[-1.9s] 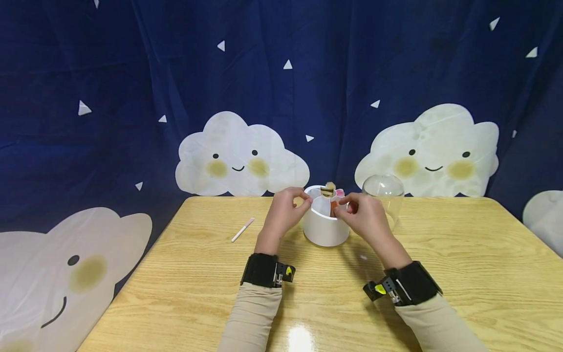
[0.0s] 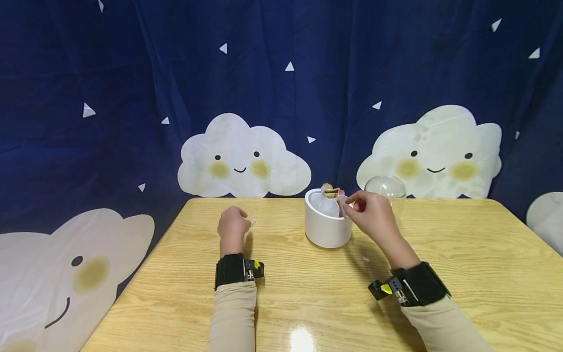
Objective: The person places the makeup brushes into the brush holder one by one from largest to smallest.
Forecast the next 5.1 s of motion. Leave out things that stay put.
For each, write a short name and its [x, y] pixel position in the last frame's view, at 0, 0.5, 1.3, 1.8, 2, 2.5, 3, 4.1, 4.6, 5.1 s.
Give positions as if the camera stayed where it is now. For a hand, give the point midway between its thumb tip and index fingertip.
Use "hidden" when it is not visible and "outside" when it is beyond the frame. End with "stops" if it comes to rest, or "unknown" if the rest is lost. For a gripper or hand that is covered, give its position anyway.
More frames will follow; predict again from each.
thin pink and white makeup brush: [251, 225] [247, 227] [273, 191] [310, 177] [324, 178] [345, 185] [345, 185] [337, 196] [336, 200] [335, 204]
left hand: [252, 219] [240, 234] [274, 197] [308, 189] [321, 191] [339, 198] [319, 190] [316, 202] [318, 203] [320, 206]
right hand: [349, 206] [350, 207] [349, 206] [347, 200] [341, 195] [342, 189] [343, 188] [341, 199] [341, 203] [341, 206]

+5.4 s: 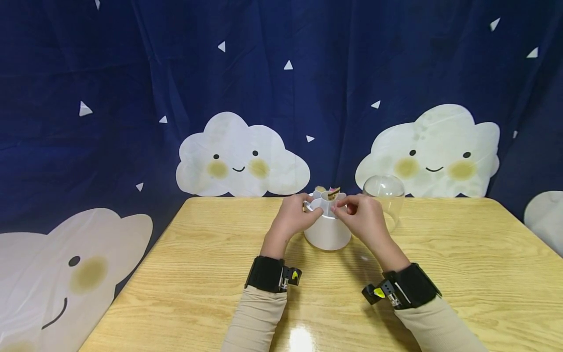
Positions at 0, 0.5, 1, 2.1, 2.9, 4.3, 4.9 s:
right hand: [339, 208] [338, 210] [338, 209] [349, 196] [350, 196] [357, 199] [352, 200]

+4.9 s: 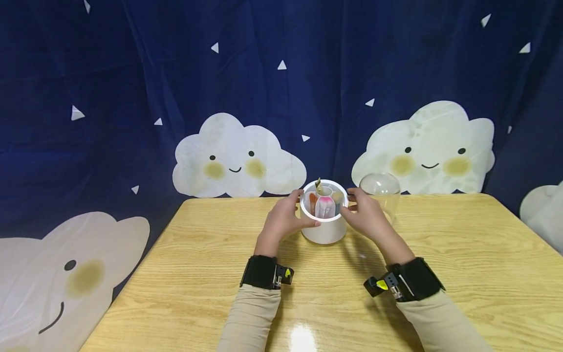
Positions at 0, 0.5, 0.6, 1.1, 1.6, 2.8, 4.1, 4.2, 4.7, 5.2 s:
clear plastic dome lid: [380, 199] [373, 203] [373, 203] [373, 202] [372, 201] [336, 169] [323, 188] [323, 188] [324, 188] hidden
right hand: [347, 199] [367, 181] [372, 175] [368, 185] [371, 179] [338, 149] [316, 168] [315, 168] [319, 166] unknown

